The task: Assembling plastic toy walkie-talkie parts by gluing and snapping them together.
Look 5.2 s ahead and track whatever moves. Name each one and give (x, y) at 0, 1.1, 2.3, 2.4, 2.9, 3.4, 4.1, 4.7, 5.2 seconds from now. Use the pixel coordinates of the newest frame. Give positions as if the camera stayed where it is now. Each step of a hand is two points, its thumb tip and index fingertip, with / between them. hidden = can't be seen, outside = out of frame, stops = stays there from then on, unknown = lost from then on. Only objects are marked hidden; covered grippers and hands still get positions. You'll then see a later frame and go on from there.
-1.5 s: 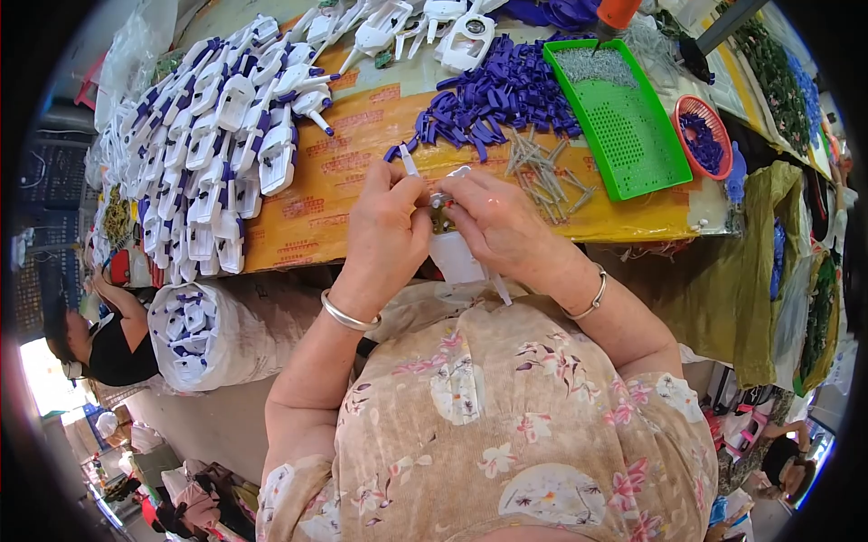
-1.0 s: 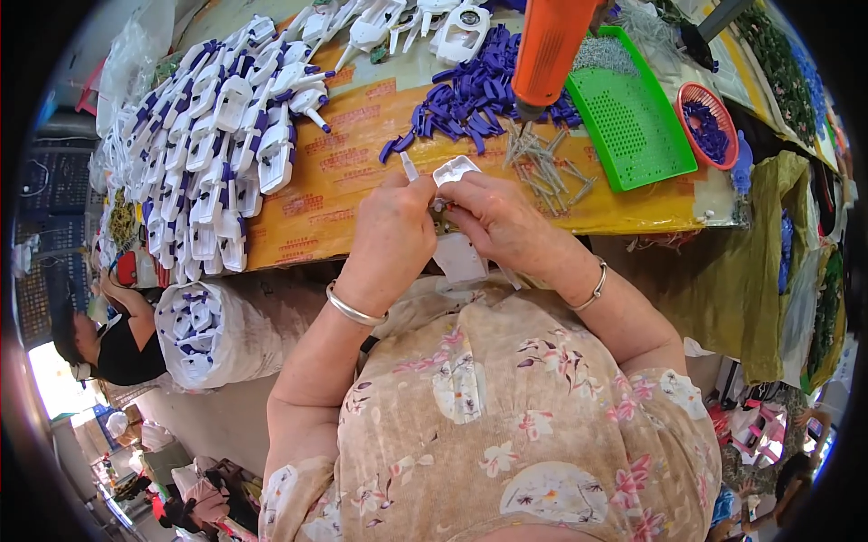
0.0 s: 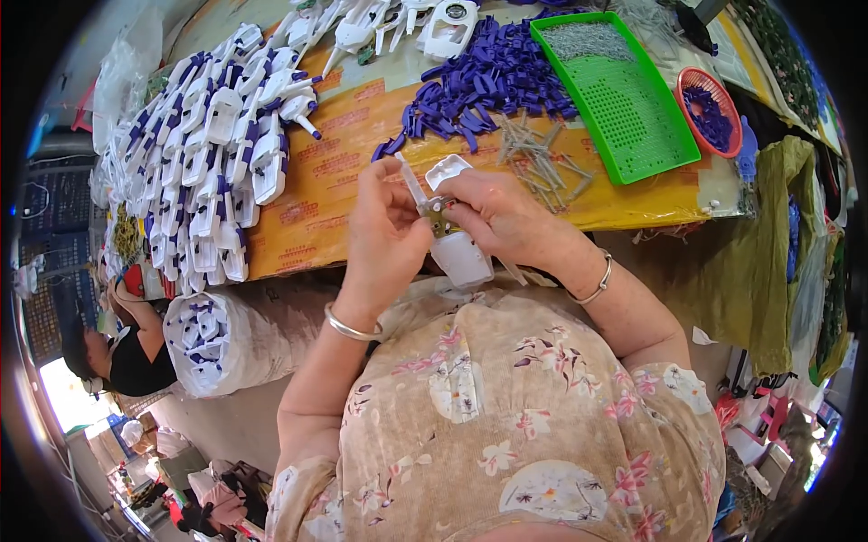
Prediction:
left hand: (431, 217)/(415, 181) (429, 203)/(426, 183) (427, 203)/(426, 187) (427, 203)/(426, 187) (429, 205)/(431, 191) (430, 203)/(433, 184) (429, 201)/(433, 186) (425, 202)/(432, 192) (446, 220)/(448, 191)
right hand: (450, 212)/(443, 200) (454, 207)/(440, 192) (452, 211)/(444, 192) (452, 212)/(444, 192) (455, 215)/(450, 200) (454, 210)/(449, 196) (455, 212)/(451, 196) (456, 217)/(455, 200) (458, 200)/(448, 182)

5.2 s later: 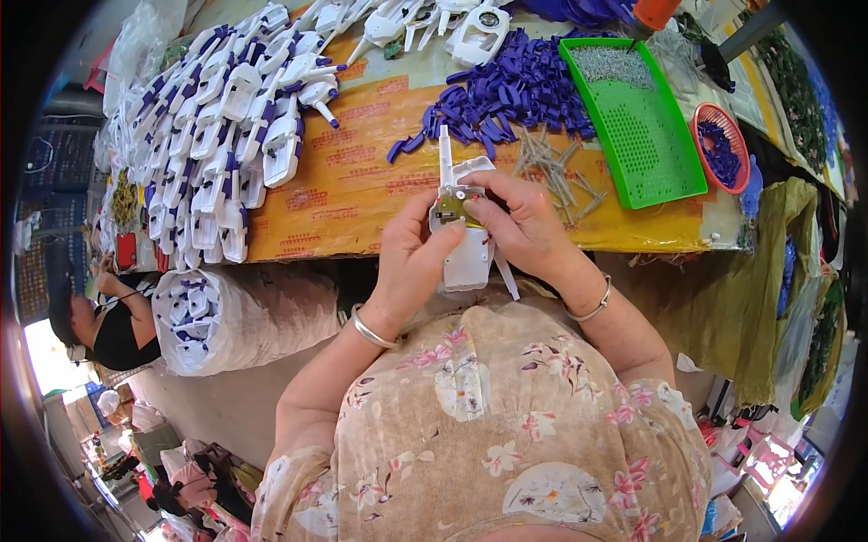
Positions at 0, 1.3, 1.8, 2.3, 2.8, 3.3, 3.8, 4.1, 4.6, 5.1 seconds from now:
white walkie-talkie casing with circuit board: (461, 237) (449, 222) (451, 216) (453, 259) (452, 258) (450, 237) (450, 247) (450, 247) (450, 244) (452, 240)
left hand: (457, 224)/(462, 196) (455, 225)/(450, 200) (457, 226)/(449, 195) (461, 249)/(475, 230) (453, 248)/(471, 228) (445, 233)/(454, 203) (437, 216)/(445, 202) (437, 218)/(445, 204) (432, 209)/(443, 195) (433, 206)/(441, 191)
right hand: (471, 206)/(463, 187) (471, 205)/(471, 198) (463, 210)/(473, 210) (474, 215)/(478, 206) (474, 211)/(474, 192) (465, 228)/(461, 204) (459, 226)/(453, 202) (460, 228)/(453, 204) (460, 227)/(452, 202) (461, 220)/(457, 199)

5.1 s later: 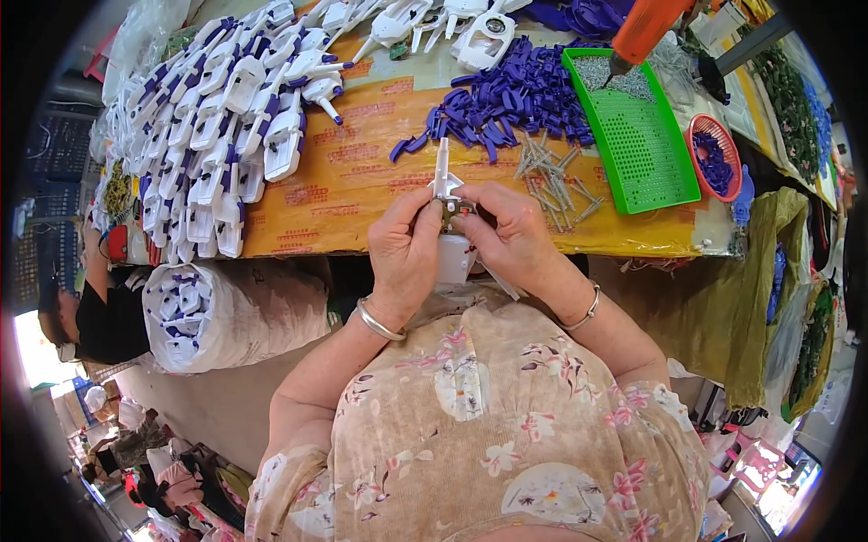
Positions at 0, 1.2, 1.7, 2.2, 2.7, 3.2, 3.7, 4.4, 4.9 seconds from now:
white walkie-talkie casing with circuit board: (453, 240) (452, 238) (450, 238) (450, 239) (450, 238) (448, 239) (448, 243) (452, 234) (416, 218)
left hand: (435, 206)/(443, 191) (435, 200)/(441, 194) (437, 199)/(442, 192) (433, 203)/(440, 195) (440, 200)/(441, 195) (435, 199)/(440, 199) (434, 200)/(439, 202) (443, 228)/(446, 196) (412, 207)/(415, 181)
right hand: (462, 221)/(459, 199) (460, 217)/(455, 197) (457, 216)/(453, 198) (457, 217)/(455, 200) (458, 216)/(453, 197) (457, 218)/(453, 200) (455, 222)/(452, 205) (462, 212)/(455, 192) (562, 184)/(559, 171)

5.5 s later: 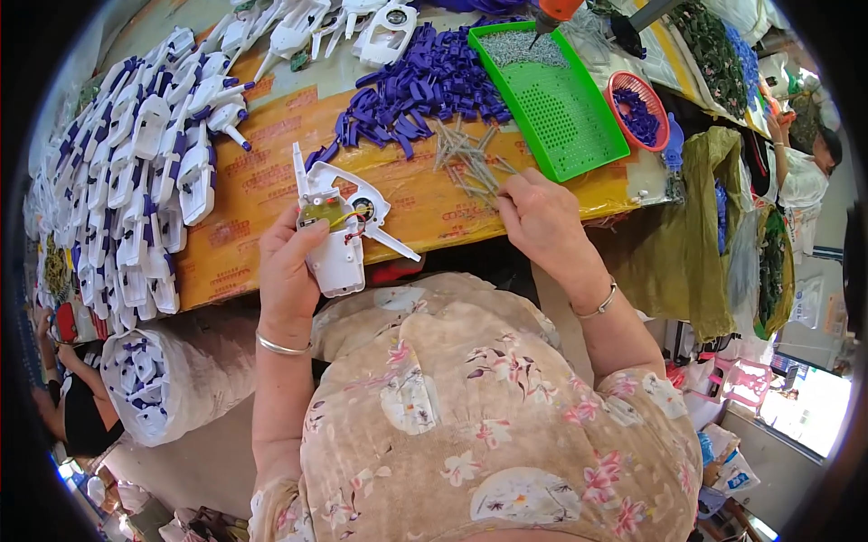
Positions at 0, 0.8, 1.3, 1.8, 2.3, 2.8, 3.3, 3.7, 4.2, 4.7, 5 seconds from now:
white walkie-talkie casing with circuit board: (332, 240) (342, 235) (366, 238) (381, 261) (386, 264) (386, 265) (388, 266) (389, 266) (389, 267) (381, 262) (386, 257)
orange electric screwdriver: (557, 8) (557, 8) (557, 8) (557, 8) (557, 8) (557, 8) (557, 8) (557, 8) (557, 8) (557, 8) outside
thin metal spring: hidden (502, 141) (406, 163) (351, 196) (360, 199) (358, 203) (361, 204) (365, 210) (365, 212) (352, 199) hidden
left hand: (321, 224)/(327, 197) (334, 223)/(338, 189) (357, 224)/(367, 188) (345, 215)/(369, 197) (352, 217)/(375, 206) (356, 218)/(377, 206) (356, 214)/(379, 206) (359, 209)/(380, 208) (363, 211)/(382, 215) (356, 212)/(376, 222) (355, 213)/(372, 222)
right hand: (509, 196)/(513, 200) (510, 153)/(503, 139) (408, 176)/(397, 159) (353, 191)/(348, 184) (355, 193)/(360, 188) (352, 191)/(362, 189) (354, 191)/(366, 190) (354, 195)/(367, 189) (354, 194)/(363, 185) outside (567, 3)/outside

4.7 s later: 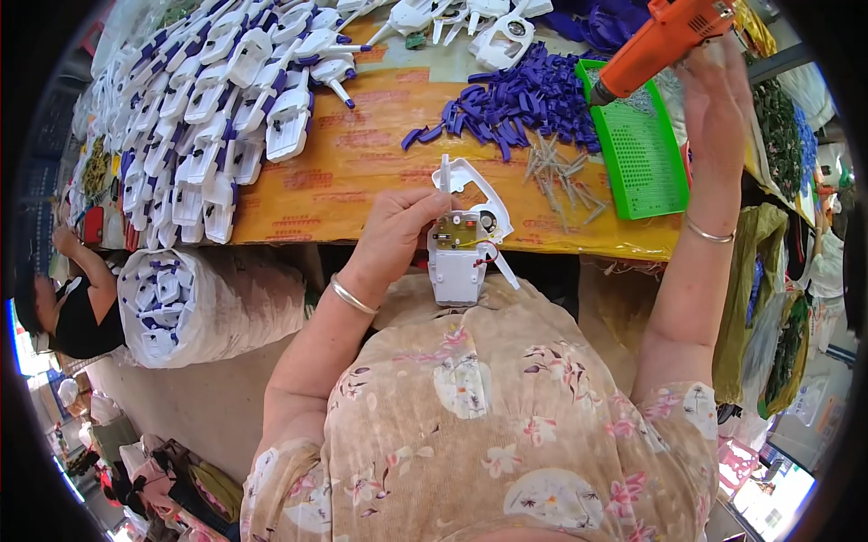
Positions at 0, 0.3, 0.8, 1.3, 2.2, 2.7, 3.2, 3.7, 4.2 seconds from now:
white walkie-talkie casing with circuit board: (457, 249) (461, 246) (458, 231) (455, 232) (458, 232) (467, 233) stops
orange electric screwdriver: (662, 42) (682, 58) (735, 141) (719, 151) (712, 149) (707, 154) (569, 113) (565, 116) (532, 124)
left hand: (448, 196)/(462, 211) (445, 198)/(457, 211) (437, 179)/(451, 190) (433, 180)/(448, 190) (433, 179)/(449, 190) (446, 184)/(457, 193) (453, 177)/(465, 189) stops
right hand: (725, 66)/(727, 48) (681, 71)/(667, 41) (705, 148)/(703, 134) (683, 133)/(688, 144) (683, 133)/(683, 135) (656, 149)/(656, 129) (469, 166)/(496, 137) (457, 169)/(484, 123) (434, 167)/(460, 153)

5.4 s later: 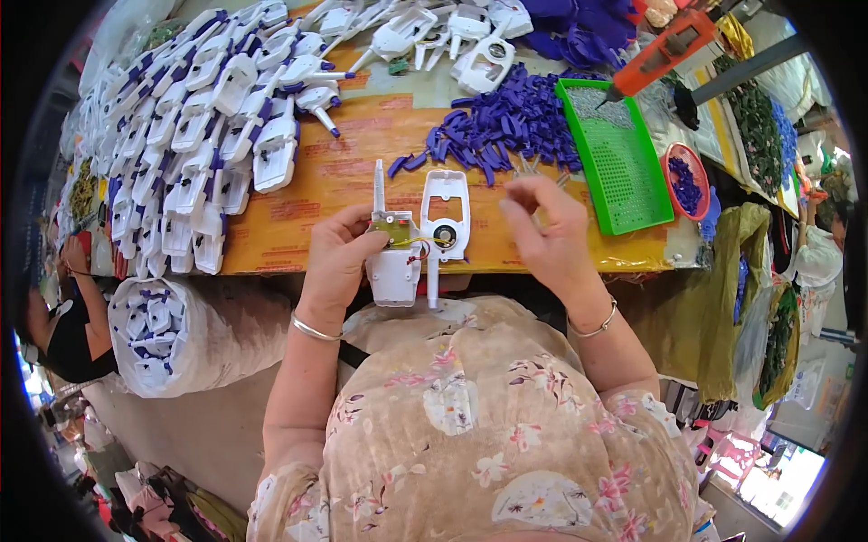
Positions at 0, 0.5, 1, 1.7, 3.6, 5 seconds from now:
white walkie-talkie casing with circuit board: (396, 253) (397, 251) (397, 251) (403, 243) (426, 249) (438, 261)
small purple plastic piece: hidden hidden hidden hidden (483, 185) (453, 214)
left hand: (386, 235)/(393, 208) (380, 234)/(386, 210) (396, 253)/(390, 212) (399, 244)/(402, 210) (426, 245)/(430, 212) (441, 251)/(446, 221)
right hand: (510, 204)/(510, 191) (475, 209)/(468, 199) (459, 155)/(453, 148) (560, 137)/(553, 125) (488, 177)/(476, 172) (459, 204)/(455, 194)

